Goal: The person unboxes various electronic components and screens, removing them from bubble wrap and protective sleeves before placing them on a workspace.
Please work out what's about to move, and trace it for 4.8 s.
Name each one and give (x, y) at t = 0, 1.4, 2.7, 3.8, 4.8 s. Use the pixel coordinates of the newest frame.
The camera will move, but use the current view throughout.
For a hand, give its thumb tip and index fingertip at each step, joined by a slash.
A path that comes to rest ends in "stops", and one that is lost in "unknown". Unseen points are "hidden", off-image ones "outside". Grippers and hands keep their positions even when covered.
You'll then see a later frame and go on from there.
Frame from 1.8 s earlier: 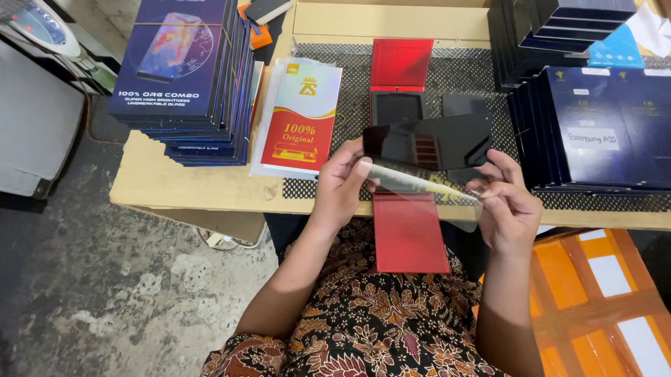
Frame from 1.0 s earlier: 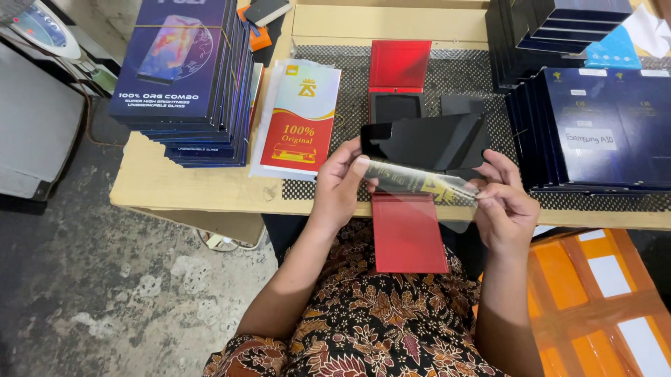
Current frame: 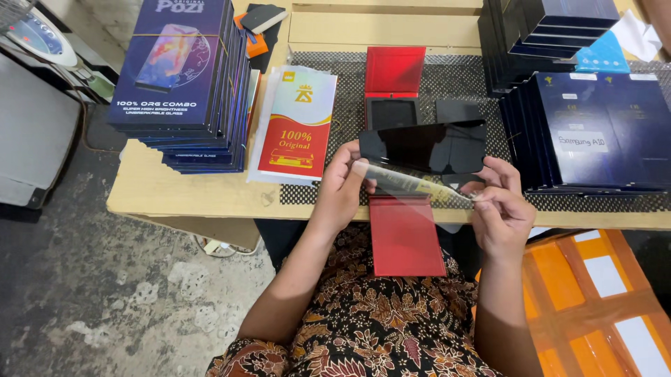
black phone screen with silver back and flex cable: (423, 148) (425, 155) (415, 175) (422, 178) (431, 187)
clear protective film with gold logo: (416, 192) (425, 165) (415, 175) (422, 178) (432, 170)
left hand: (362, 160)/(371, 147) (369, 162)/(376, 151) (364, 162)/(368, 156) (371, 166)/(378, 163) (378, 167)/(385, 176)
right hand: (476, 200)/(476, 200) (491, 180)/(490, 179) (471, 191)/(474, 188) (478, 185)/(479, 190) (502, 174)/(503, 177)

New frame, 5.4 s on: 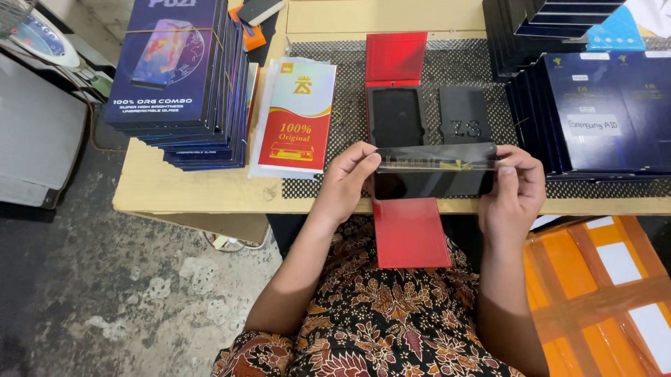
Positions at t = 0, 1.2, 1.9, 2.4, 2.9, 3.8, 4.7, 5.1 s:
black phone screen with silver back and flex cable: (433, 176) (433, 168) (410, 107) (407, 110) (413, 110) (421, 114) (407, 118) (411, 119)
clear protective film with gold logo: (434, 160) (435, 169) (410, 107) (407, 110) (413, 110) (421, 114) (407, 118) (411, 119)
left hand: (374, 155)/(382, 162) (373, 158)/(378, 164) (378, 162)/(372, 156) (383, 170)/(373, 161) (381, 171)/(369, 164) (390, 174)/(377, 151) (390, 179)/(360, 117) (392, 175)/(391, 148)
right hand: (504, 163)/(505, 169) (507, 171)/(506, 176) (395, 212)/(389, 159) (391, 195)/(382, 139) (444, 140)/(436, 110) (398, 179)/(403, 153) stops

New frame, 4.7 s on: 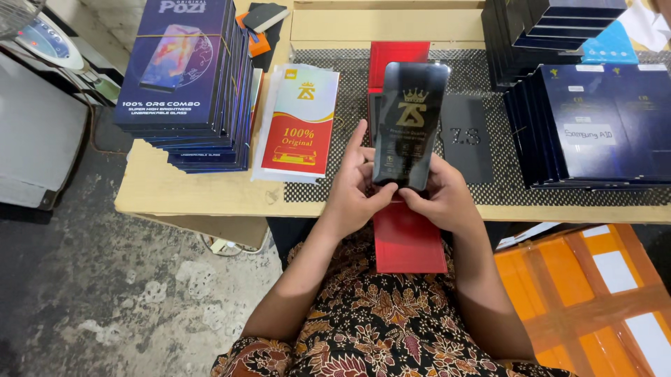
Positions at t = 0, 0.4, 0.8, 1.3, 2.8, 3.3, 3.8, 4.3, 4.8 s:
black phone screen with silver back and flex cable: (410, 126) (414, 126) (407, 134) (402, 137) (392, 139) (412, 127) (418, 121) (415, 120) (419, 128)
clear protective film with gold logo: (410, 126) (414, 126) (407, 134) (402, 137) (392, 139) (412, 127) (418, 121) (415, 120) (419, 128)
left hand: (392, 185)/(363, 124) (394, 181)/(393, 155) (388, 169)/(383, 132) (402, 108)/(401, 92) (376, 92)/(382, 77) (398, 145)/(395, 106) (387, 162)/(397, 152) (401, 179)/(403, 153) (403, 184)/(409, 162)
right hand: (398, 188)/(401, 166) (400, 190)/(403, 164) (400, 197)/(400, 170) (398, 200)/(396, 171) (396, 199)/(394, 180) (406, 185)/(410, 170) (404, 182)/(410, 172) (430, 171)/(420, 177) (425, 172)/(419, 157)

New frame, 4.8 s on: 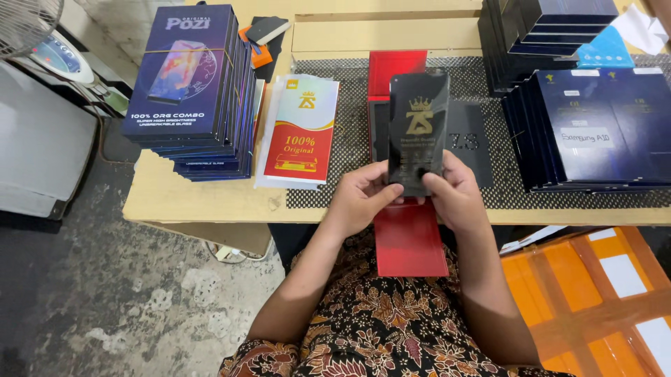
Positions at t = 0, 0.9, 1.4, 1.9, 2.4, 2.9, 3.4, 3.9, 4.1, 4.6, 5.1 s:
black phone screen with silver back and flex cable: (417, 133) (434, 148) (440, 153) (443, 157) (445, 158) (442, 157) (423, 133) (385, 125) (400, 137) (411, 144) (426, 151)
clear protective film with gold logo: (417, 133) (434, 148) (440, 153) (443, 157) (445, 158) (442, 157) (423, 133) hidden hidden hidden hidden
left hand: (403, 188)/(408, 166) (407, 198)/(416, 181) (407, 203)/(414, 186) (408, 205)/(416, 188) (409, 203)/(418, 184) (408, 204)/(417, 185) (411, 181)/(390, 133) (382, 175)/(385, 141) (386, 177)/(395, 138) (393, 179)/(401, 143) (400, 186)/(412, 150)
right hand: (425, 177)/(419, 162) (442, 169)/(428, 158) (463, 164)/(434, 158) (439, 161)/(442, 143) (468, 135)/(430, 125) (509, 125)/(435, 119) (421, 170)/(420, 165) (406, 178)/(407, 146) (420, 177)/(414, 151) (422, 178)/(414, 158) (416, 169)/(424, 166)

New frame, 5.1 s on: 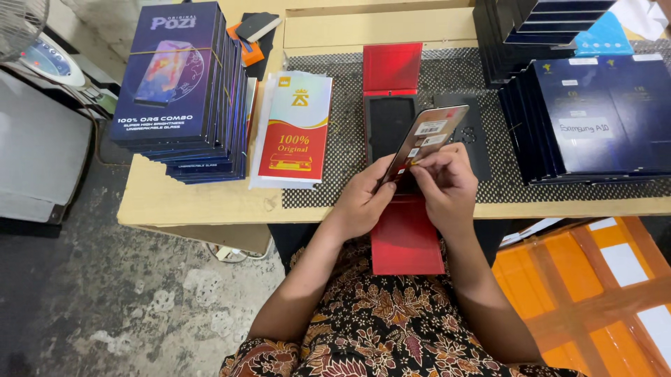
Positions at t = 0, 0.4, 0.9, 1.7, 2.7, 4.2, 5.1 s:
black phone screen with silver back and flex cable: (421, 146) (423, 148) (422, 147) (416, 138) (408, 137) (389, 117) (388, 131)
left hand: (396, 182)/(407, 145) (394, 182)/(407, 145) (396, 183)/(407, 147) (395, 179)/(405, 143) (396, 181)/(407, 141) (401, 190)/(394, 122) (392, 167)/(377, 123)
right hand: (412, 164)/(420, 161) (414, 166)/(419, 166) (412, 169)/(418, 169) (404, 183)/(408, 182) (404, 190)/(408, 189) (396, 196)/(394, 201) (381, 205)/(385, 191)

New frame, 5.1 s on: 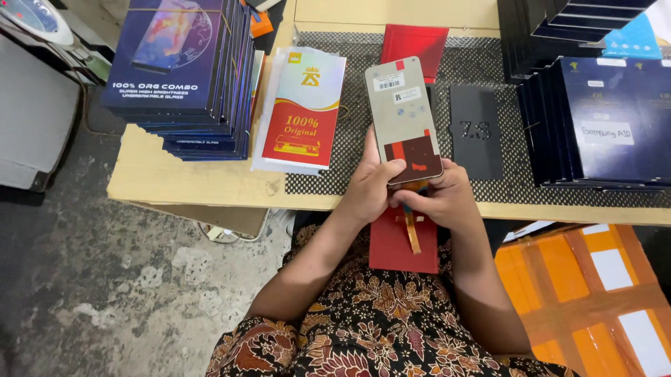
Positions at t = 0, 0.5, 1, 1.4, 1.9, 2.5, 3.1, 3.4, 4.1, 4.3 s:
black phone screen with silver back and flex cable: (404, 120) (404, 119) (400, 113) (399, 116) (398, 113) (416, 47) (388, 11) (401, 35) (413, 69) (414, 70)
left hand: (404, 159)/(392, 111) (406, 158)/(393, 107) (405, 160)/(391, 109) (400, 164)/(387, 111) (399, 161)/(387, 111) (416, 106)/(416, 57) (393, 71)/(382, 14) (404, 98)/(396, 42) (408, 131)/(400, 76) (407, 131)/(399, 76)
right hand: (390, 197)/(396, 183) (390, 205)/(397, 193) (398, 188)/(404, 198) (408, 180)/(415, 210) (406, 174)/(417, 203) (404, 180)/(398, 175) (419, 188)/(424, 188) (421, 215)/(421, 213) (414, 191)/(412, 188) (417, 185)/(414, 185)

